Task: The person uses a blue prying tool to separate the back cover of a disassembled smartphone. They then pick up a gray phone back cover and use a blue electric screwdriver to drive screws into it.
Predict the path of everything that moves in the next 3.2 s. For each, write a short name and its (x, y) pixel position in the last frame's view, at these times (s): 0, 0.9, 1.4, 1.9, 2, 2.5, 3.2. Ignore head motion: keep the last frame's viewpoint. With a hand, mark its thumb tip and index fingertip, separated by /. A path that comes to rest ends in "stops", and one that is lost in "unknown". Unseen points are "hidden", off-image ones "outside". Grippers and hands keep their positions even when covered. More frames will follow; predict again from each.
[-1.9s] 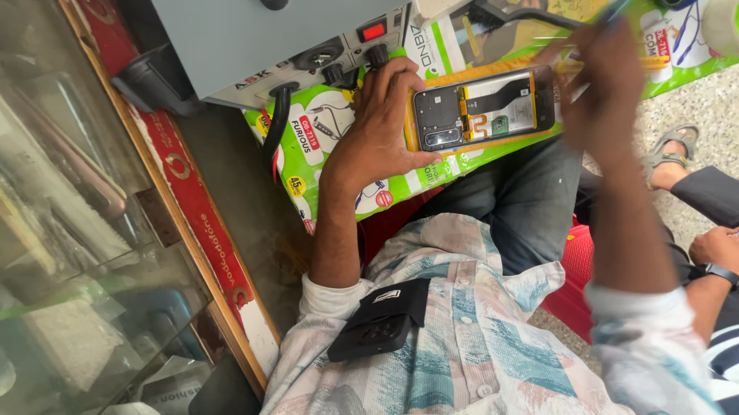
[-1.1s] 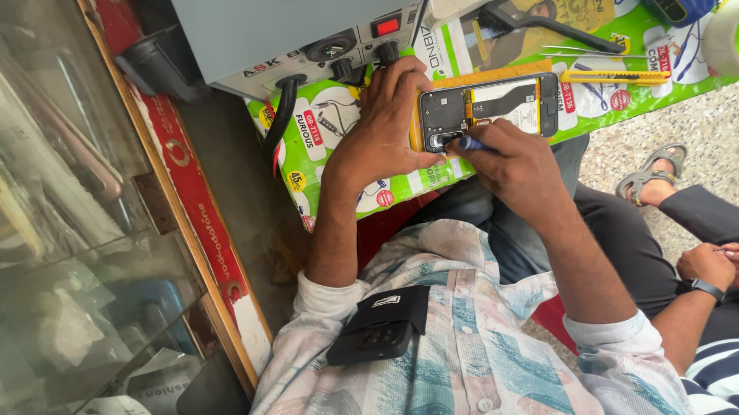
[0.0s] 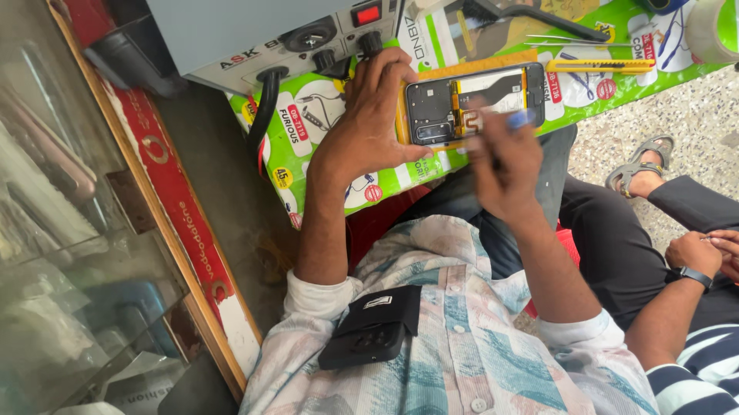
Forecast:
thin blue screwdriver-like pry tool: (513, 120) (481, 113) (439, 157) (448, 149) (451, 149) (463, 148) hidden
right hand: (478, 139)/(478, 107) (450, 123)/(518, 87) (439, 158)/(440, 149) (447, 162)/(471, 146) (444, 158)/(472, 135) (456, 158)/(501, 140) (454, 159)/(452, 151)

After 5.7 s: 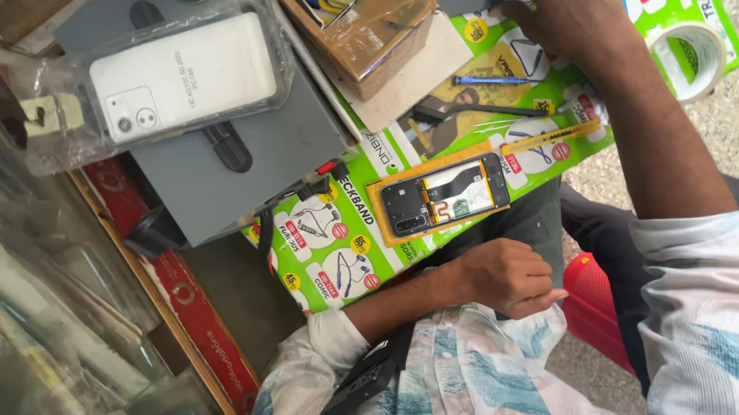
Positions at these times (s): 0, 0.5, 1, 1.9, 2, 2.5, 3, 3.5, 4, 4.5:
gray phone back cover: hidden hidden (561, 142) (588, 170) (589, 169) (503, 144) (520, 170) (485, 203) (433, 172) (427, 173)
blue electric rotary tool: hidden (603, 85) (603, 85) (603, 85) (603, 85) (603, 85) (603, 85) (603, 85) (603, 85) (574, 80)
left hand: (560, 298)/(522, 292) (547, 248)/(539, 244) (485, 162)/(486, 165) (510, 187)/(514, 181) (506, 183)/(511, 177) (423, 128)/(435, 128) (461, 173)/(466, 169) (509, 219)/(519, 176) (435, 185)/(454, 126) (425, 176)/(450, 129)
right hand: (495, 10)/outside (588, 61)/(599, 57) (539, 180)/(544, 182) (568, 210)/(579, 207) (579, 219)/(584, 215) (612, 163)/(630, 147) (594, 161)/(591, 150) (523, 174)/(521, 167) (596, 125)/(598, 138) (553, 82)/(603, 49)

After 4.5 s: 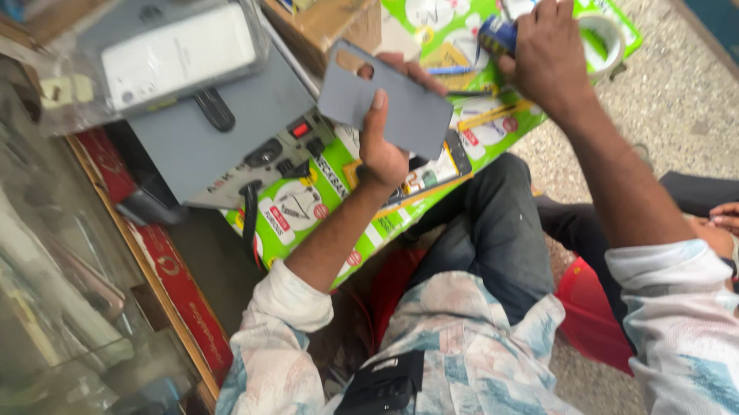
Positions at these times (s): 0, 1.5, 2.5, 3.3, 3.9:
gray phone back cover: (386, 100) (403, 125) (400, 130) (397, 133) (392, 134)
blue electric rotary tool: (503, 38) (457, 204) (462, 212) (462, 222) (465, 218)
left hand: (383, 98)/(401, 61) (352, 97)/(420, 103) (355, 105)/(431, 110) (359, 113)/(435, 115) (364, 116)/(440, 116)
right hand: (488, 44)/(519, 9) (458, 201)/(437, 178) (462, 211)/(446, 185) (460, 222)/(446, 191) (462, 220)/(450, 188)

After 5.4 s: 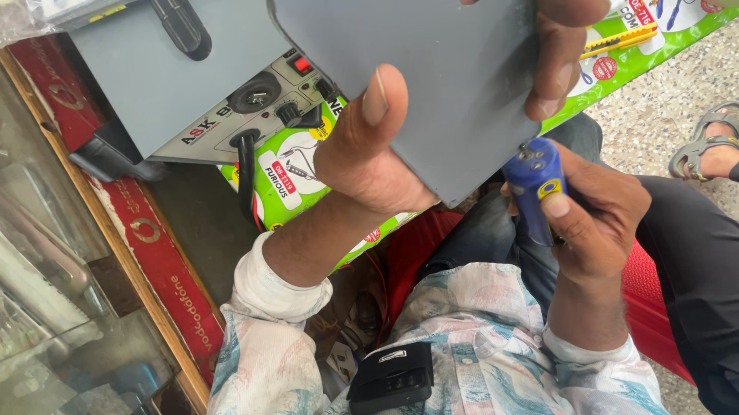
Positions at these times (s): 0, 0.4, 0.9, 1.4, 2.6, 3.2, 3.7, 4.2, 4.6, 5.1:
gray phone back cover: (433, 75) (412, 66) (434, 74) (441, 73) (483, 69) outside outside outside outside outside
blue electric rotary tool: (536, 187) (574, 174) (536, 185) (541, 180) (617, 32) (592, 48) (516, 80) (536, 74) (566, 63) (600, 49)
left hand: (400, 39)/(542, 36) (354, 20)/(489, 18) (385, 24)/(514, 24) (411, 29)/(537, 27) outside/(532, 37) outside outside outside outside outside
right hand: (553, 204)/(533, 153) (594, 186)/(558, 146) (547, 202)/(534, 152) (549, 194)/(536, 147) (572, 29)/outside (640, 10)/outside (535, 66)/(512, 29) (560, 58)/(534, 30) (600, 45)/(557, 32) (640, 31)/(588, 24)

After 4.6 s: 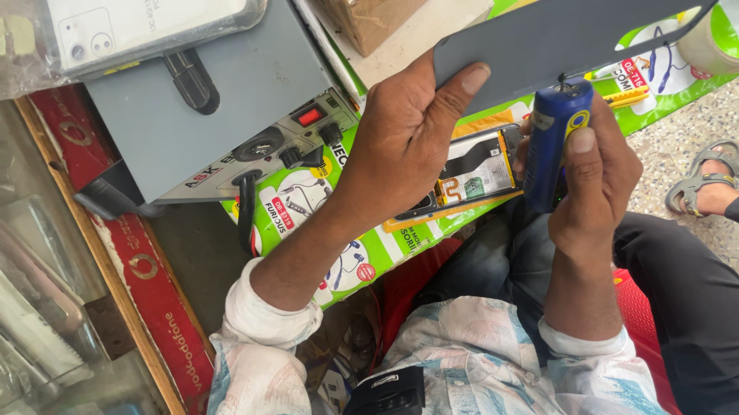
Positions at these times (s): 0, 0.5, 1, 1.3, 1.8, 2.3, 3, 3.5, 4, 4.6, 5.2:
gray phone back cover: (566, 44) (568, 43) (573, 44) (572, 42) (570, 42) (564, 40) (547, 48) (527, 79) (425, 78) (352, 82) (357, 86)
blue electric rotary tool: (557, 141) (589, 131) (552, 141) (563, 137) (575, 131) (611, 123) (638, 117) (647, 118) (496, 184) (442, 207) (442, 207)
left hand: (479, 75)/(490, 60) (477, 80)/(486, 65) (483, 83)/(497, 67) (485, 83)/(498, 71) (482, 82)/(494, 65) (469, 76)/(481, 66) (454, 74)/(466, 73) (446, 68)/(461, 73) (442, 87)/(478, 71) (252, 54)/(391, 53) (274, 71)/(407, 58)
right hand: (588, 132)/(548, 108) (626, 122)/(578, 102) (582, 137)/(552, 100) (597, 131)/(560, 102) (604, 127)/(570, 94) (652, 114)/(605, 98) (682, 113)/(641, 86) (635, 105)/(634, 80) (484, 158)/(485, 132) (453, 217)/(429, 167) (452, 205)/(428, 170)

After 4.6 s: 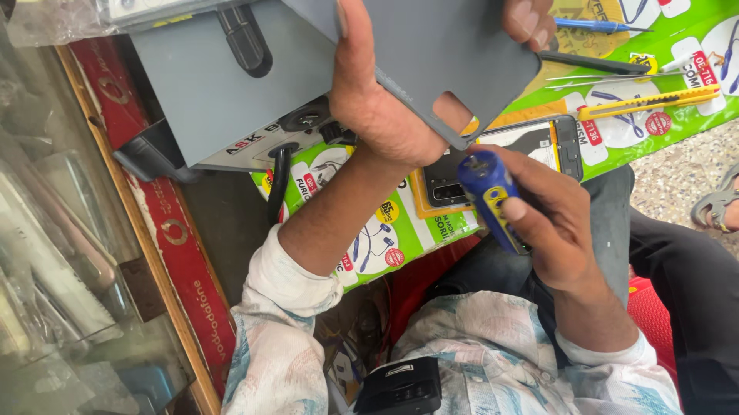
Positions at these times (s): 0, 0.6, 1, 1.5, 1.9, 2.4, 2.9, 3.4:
gray phone back cover: (439, 48) (447, 53) (449, 53) (451, 55) (452, 55) (455, 58) (457, 60) (461, 61)
blue electric rotary tool: (494, 198) (494, 198) (495, 198) (498, 198) (501, 197) (505, 195) (516, 190) (527, 184)
left hand: (329, 8)/(493, 16) (356, 28)/(510, 24) (349, 21)/(507, 25) (349, 15)/(511, 17) (348, 11)/(512, 24) (353, 6)/(520, 31) (350, 7)/(518, 56) (359, 10)/(527, 55)
right hand: (508, 209)/(483, 154) (509, 197)/(480, 157) (512, 198)/(481, 157) (516, 198)/(490, 153) (518, 199)/(488, 155) (525, 198)/(494, 155) (537, 191)/(509, 146) (554, 184)/(520, 142)

